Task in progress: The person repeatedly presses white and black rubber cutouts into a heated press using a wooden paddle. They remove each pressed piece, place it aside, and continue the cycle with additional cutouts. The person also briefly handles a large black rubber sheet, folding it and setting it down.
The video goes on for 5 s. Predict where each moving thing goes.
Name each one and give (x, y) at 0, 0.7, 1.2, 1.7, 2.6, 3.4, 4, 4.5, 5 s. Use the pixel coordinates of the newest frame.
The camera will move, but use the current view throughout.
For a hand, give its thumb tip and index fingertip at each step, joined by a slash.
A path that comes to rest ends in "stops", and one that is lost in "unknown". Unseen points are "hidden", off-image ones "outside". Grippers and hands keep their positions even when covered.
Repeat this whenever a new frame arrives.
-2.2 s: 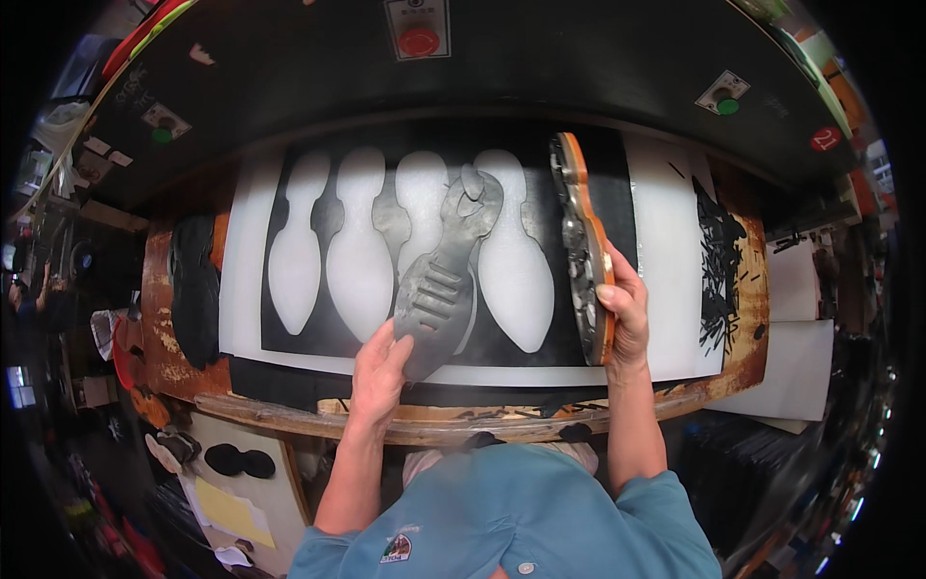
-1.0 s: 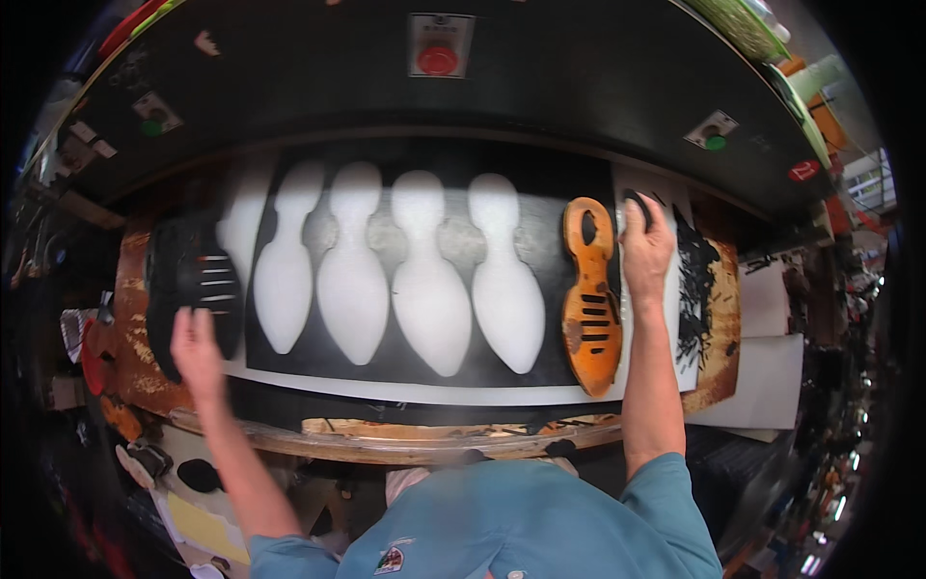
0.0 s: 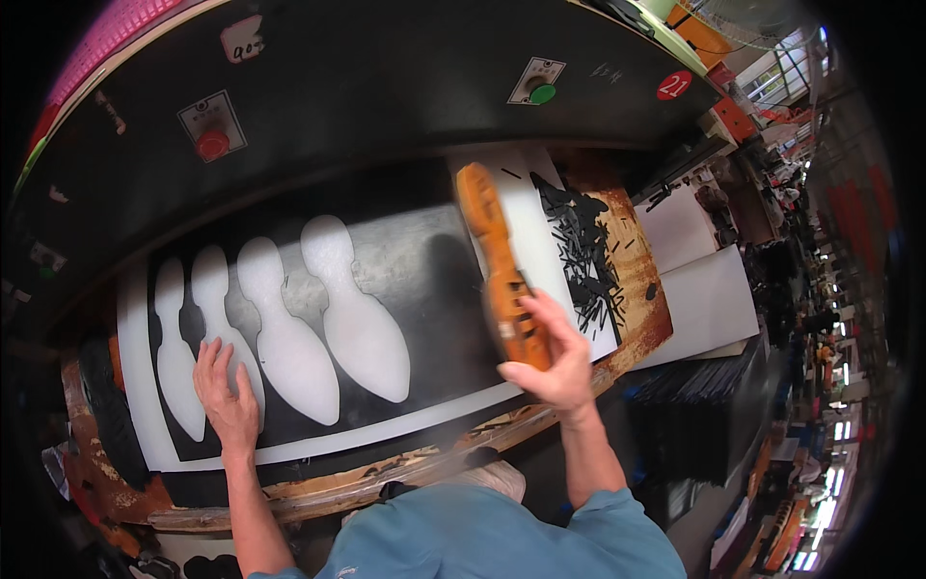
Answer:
orange sole-shaped cutting die: (501, 268) (536, 266) (453, 287) (443, 313) (497, 338) (426, 267) (415, 288) hidden hidden
sliding wooden press table with white board: (369, 340) (369, 340) (369, 340) (369, 340) (369, 340) (369, 340) (367, 372) (366, 345) (362, 358)
small black rubber offcut: hidden hidden (407, 244) (374, 280) hidden hidden hidden hidden hidden
left hand: (234, 371)/(226, 348) (236, 369)/(230, 349) (238, 369)/(231, 352) (395, 337)/(359, 292) (520, 160)/(513, 137) (368, 362)/(358, 330) (381, 458)/(377, 459) (351, 404)/(342, 413) (357, 412)/(346, 420)
right hand: (501, 369)/(523, 294) (537, 301)/(566, 268) (508, 355)/(471, 299) (534, 403)/(456, 337) (533, 403)/(499, 357) (427, 340)/(441, 290) (430, 356)/(451, 308) (553, 257)/(551, 259) (506, 346)/(509, 348)

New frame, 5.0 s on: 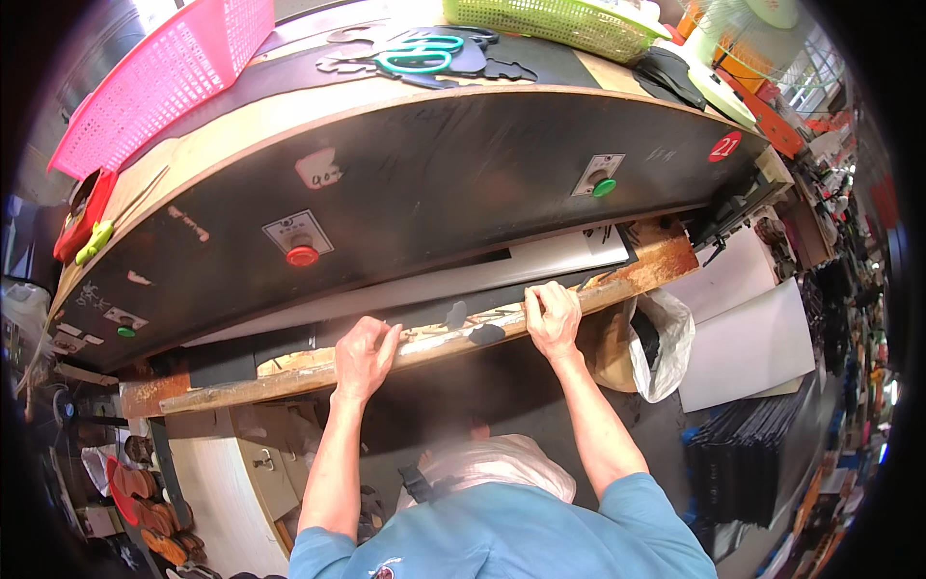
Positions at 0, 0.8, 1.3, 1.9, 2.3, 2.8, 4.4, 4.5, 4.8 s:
orange sole-shaped cutting die: hidden (476, 281) (471, 298) (519, 269) (515, 292) (511, 298) (405, 312) stops
large black rubber sheet: (371, 271) (371, 271) (371, 271) (371, 271) (371, 271) (371, 271) (336, 362) (335, 363) (316, 360)
black slotted rubber sole cutout: hidden hidden hidden (518, 289) (500, 327) (484, 327) (332, 401) (330, 405) (225, 401)
sliding wooden press table with white board: (412, 316) (377, 368) (417, 367) stops
left hand: (396, 328)/(386, 334) (438, 407)/(429, 413) (450, 324)/(441, 297) (450, 320)/(438, 300) (479, 295)/(477, 271) (469, 288)/(470, 282) (330, 397)/(335, 392) (323, 400)/(329, 395) (227, 402)/(227, 393)
right hand: (529, 294)/(532, 297) (526, 330)/(532, 308) (479, 349)/(483, 299) (551, 289)/(530, 262) (565, 315)/(538, 285) (529, 340)/(540, 297) (445, 336)/(427, 325) (446, 335)/(427, 324) (497, 320)/(496, 297)

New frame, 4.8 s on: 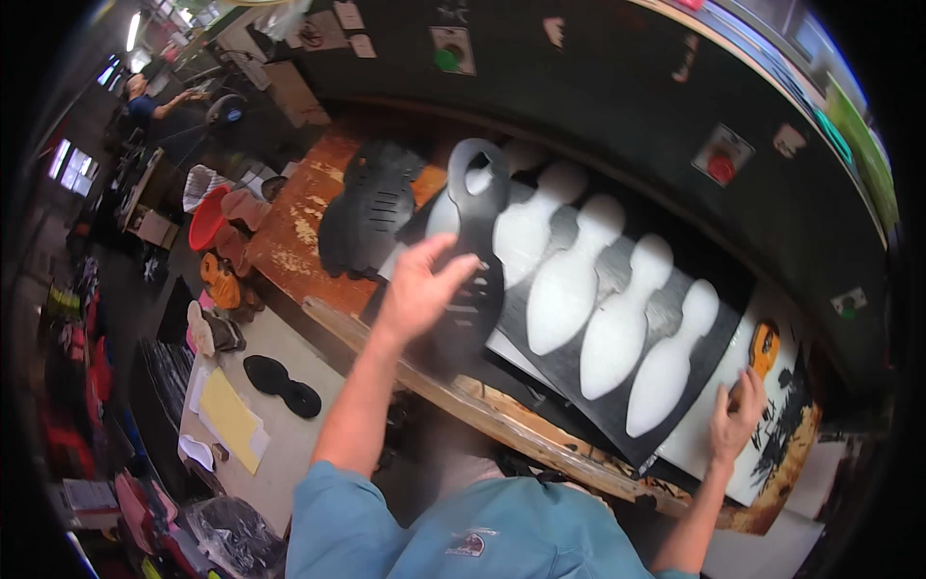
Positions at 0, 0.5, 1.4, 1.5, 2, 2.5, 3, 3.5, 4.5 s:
orange sole-shaped cutting die: (758, 362) (752, 373) (842, 435) (818, 427) (759, 405) (673, 366) (684, 361) (706, 376) (555, 237)
large black rubber sheet: (579, 289) (579, 289) (611, 325) (608, 331) (635, 350) (616, 333) stops
black slotted rubber sole cutout: (470, 258) (375, 204) stops
left hand: (474, 262)/(474, 248) (528, 294)/(528, 231) (558, 488)/(589, 467) (559, 513)/(580, 488) (591, 516)/(597, 487) (583, 321)/(594, 286) (594, 330)/(598, 289) (622, 369)/(615, 321) (488, 307)/(497, 266)
right hand: (725, 392)/(742, 375) (720, 421)/(760, 402) (820, 485)/(822, 420) (809, 463)/(812, 407) (735, 438)/(763, 408) (732, 370)/(743, 350) (673, 431)/(718, 389) (690, 446)/(721, 404) (516, 290)/(556, 253)

